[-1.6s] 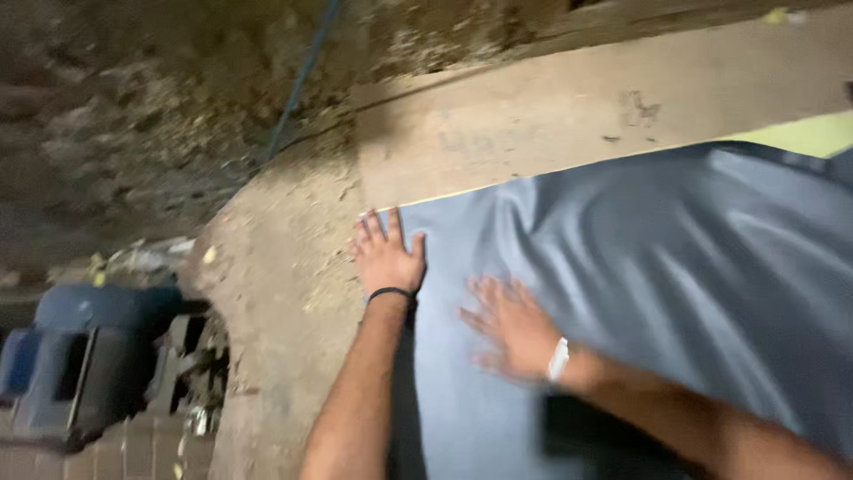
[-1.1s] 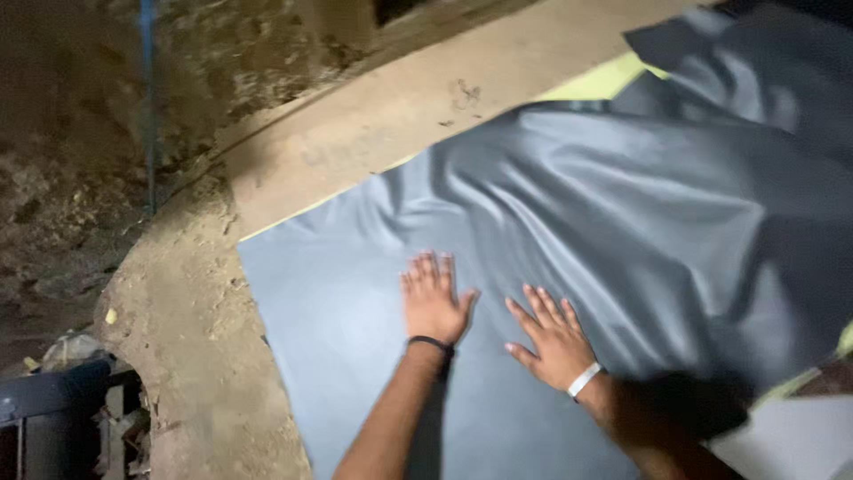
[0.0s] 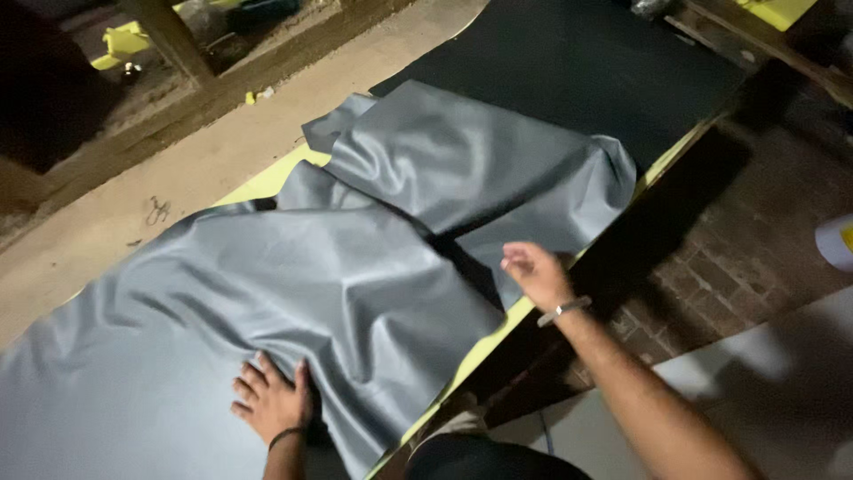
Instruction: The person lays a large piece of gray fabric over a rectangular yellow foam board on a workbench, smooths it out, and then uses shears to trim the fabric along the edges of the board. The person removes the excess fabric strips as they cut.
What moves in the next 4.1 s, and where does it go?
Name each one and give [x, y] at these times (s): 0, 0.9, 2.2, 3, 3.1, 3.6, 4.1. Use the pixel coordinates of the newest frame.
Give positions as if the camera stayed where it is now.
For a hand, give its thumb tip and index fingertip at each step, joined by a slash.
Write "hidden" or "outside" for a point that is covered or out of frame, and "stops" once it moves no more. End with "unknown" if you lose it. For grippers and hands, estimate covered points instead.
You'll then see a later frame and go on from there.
gray leather-like fabric: [320, 273] [344, 302] stops
black foam-backed sheet: [586, 73] [586, 73] [616, 70] outside outside [629, 12] [616, 42]
left hand: [303, 363]/[258, 354] [518, 252]/[469, 252] [594, 238]/[585, 194] [701, 81]/[688, 67] [648, 111]/[634, 107] [614, 107]/[587, 122] [599, 164]/[568, 179]
right hand: [504, 265]/[506, 249] [492, 217]/[467, 201] [690, 105]/[681, 119] outside [699, 22]/[672, 49] [767, 116]/[715, 144] [589, 98]/[565, 72]

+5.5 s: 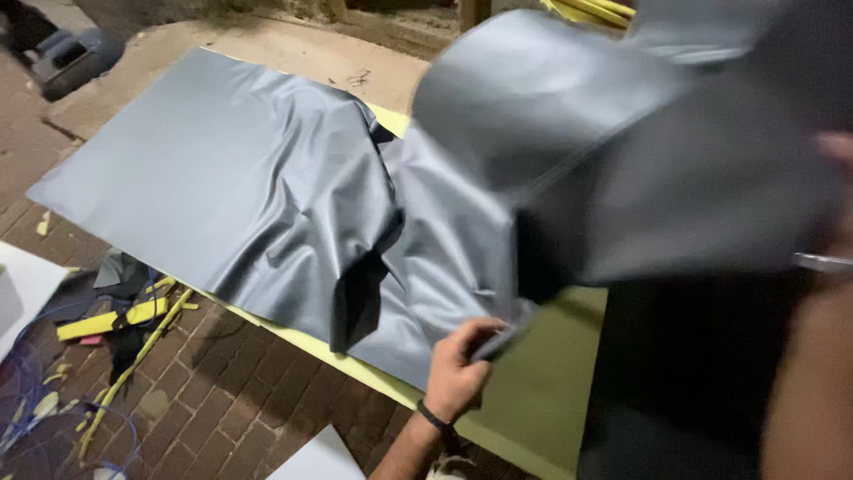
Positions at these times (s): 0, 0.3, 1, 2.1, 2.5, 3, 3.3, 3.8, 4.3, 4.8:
gray leather-like fabric: [413, 213] [468, 239] [390, 239] [446, 247] [437, 262] [413, 241] [428, 238] [428, 238] [426, 246] [431, 224]
left hand: [479, 364]/[494, 325] [575, 391]/[599, 374] [403, 362]/[367, 378] [486, 392]/[499, 390] [440, 399]/[443, 418] [478, 425]/[457, 402] [462, 435]/[437, 412] [474, 428]/[469, 436] [473, 446]/[456, 476] [384, 289]/[357, 266]

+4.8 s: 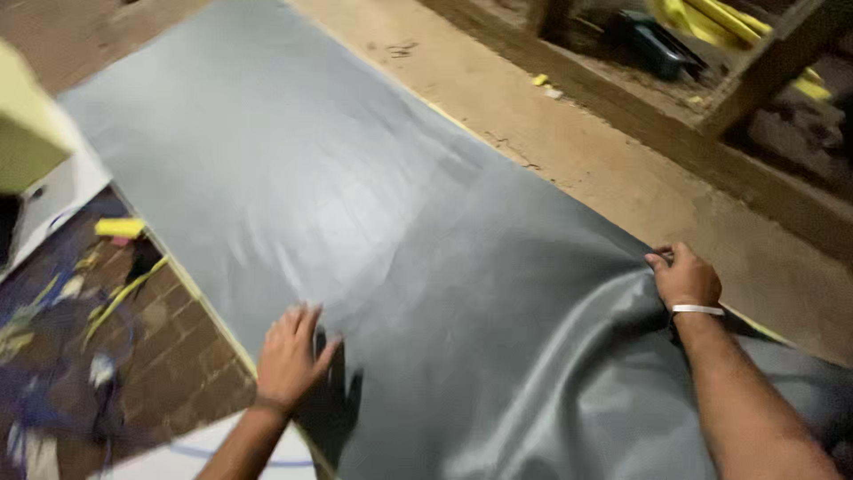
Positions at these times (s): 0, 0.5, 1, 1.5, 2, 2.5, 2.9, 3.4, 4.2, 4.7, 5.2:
gray leather-like fabric: [426, 253] [453, 272] [464, 290] [408, 287] [362, 288] [370, 277] [336, 245] [371, 252] [356, 265] [355, 268] [359, 271]
left hand: [338, 338]/[316, 304] [556, 252]/[560, 207] [465, 199]/[463, 165] [439, 341]/[457, 298] outside/[375, 425] [326, 407]/[342, 383] [353, 281]/[370, 251] [431, 188]/[447, 168] [366, 237]/[378, 230] [369, 235]/[379, 226] [374, 233]/[381, 223]
right hand: [649, 258]/[661, 256] [667, 270]/[684, 251] [556, 253]/[598, 238] [462, 335]/[499, 314] [387, 434]/[417, 401] [424, 408]/[451, 386] [346, 299]/[367, 267] [439, 223]/[466, 202] [411, 250]/[421, 252] [439, 234]/[441, 233] [442, 238]/[447, 243]

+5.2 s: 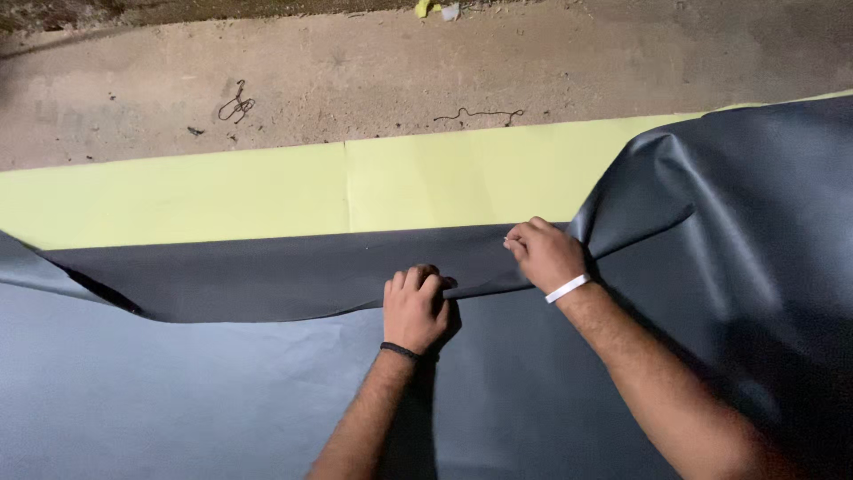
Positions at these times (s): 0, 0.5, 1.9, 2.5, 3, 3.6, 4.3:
gray leather-like fabric: [467, 347] [475, 327] [425, 289] [284, 321] [206, 303] [214, 298] [213, 278]
left hand: [443, 298]/[441, 283] [431, 235]/[446, 218] [408, 279]/[387, 237] [242, 269]/[213, 235] [42, 224]/outside [19, 244]/outside outside
right hand: [507, 243]/[513, 243] [573, 161]/[574, 166] [574, 193]/[570, 198] [290, 267]/[295, 264] [178, 222]/[188, 217] [128, 241]/[140, 240] [65, 236]/[78, 232]

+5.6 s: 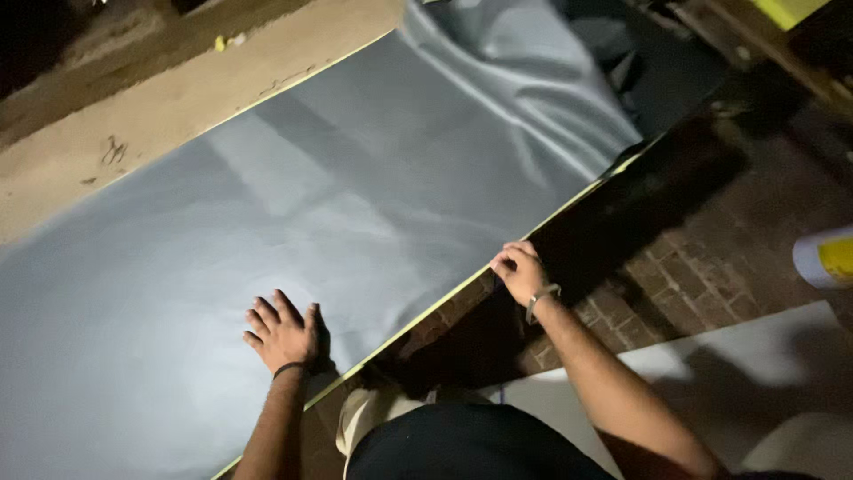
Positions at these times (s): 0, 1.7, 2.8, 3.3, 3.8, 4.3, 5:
gray leather-like fabric: [340, 220] [504, 125] stops
large brass-handled shears: hidden outside [570, 185] [591, 189] [548, 215] [541, 223] [523, 234]
thin yellow foam strip: hidden hidden hidden [507, 249] [499, 260] [498, 264] [488, 269]
right hand: [495, 265]/[500, 263] outside [621, 175]/[624, 176] [639, 170]/[639, 173] [588, 201]/[604, 192] [579, 211]/[584, 200] [554, 227]/[562, 216]

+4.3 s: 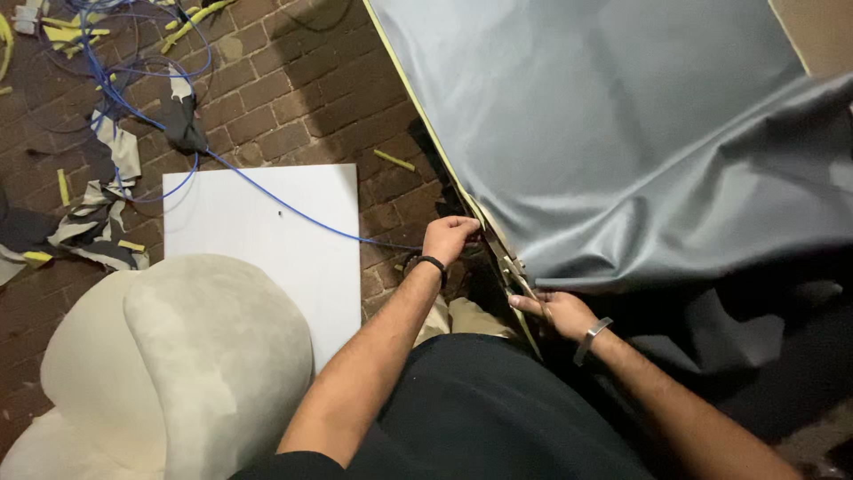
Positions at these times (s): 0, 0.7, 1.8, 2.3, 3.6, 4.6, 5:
large brass-handled shears: [510, 264] [501, 241] [480, 183] [470, 170] [430, 88] [400, 77] [399, 58]
thin yellow foam strip: [476, 216] [472, 202] [465, 200] [437, 187] [407, 123] [375, 56] [368, 50]
left hand: [475, 222]/[477, 225] [476, 225]/[473, 227] [455, 248]/[452, 245] [431, 260]/[428, 258] [383, 181]/[388, 172] [377, 93]/[373, 96] [365, 101]/[356, 102]
right hand: [514, 302]/[528, 320] [501, 272]/[514, 291] [481, 215]/[494, 228] [471, 195]/[488, 216] [426, 112]/[442, 133] [401, 100]/[411, 127] [399, 80]/[411, 107]

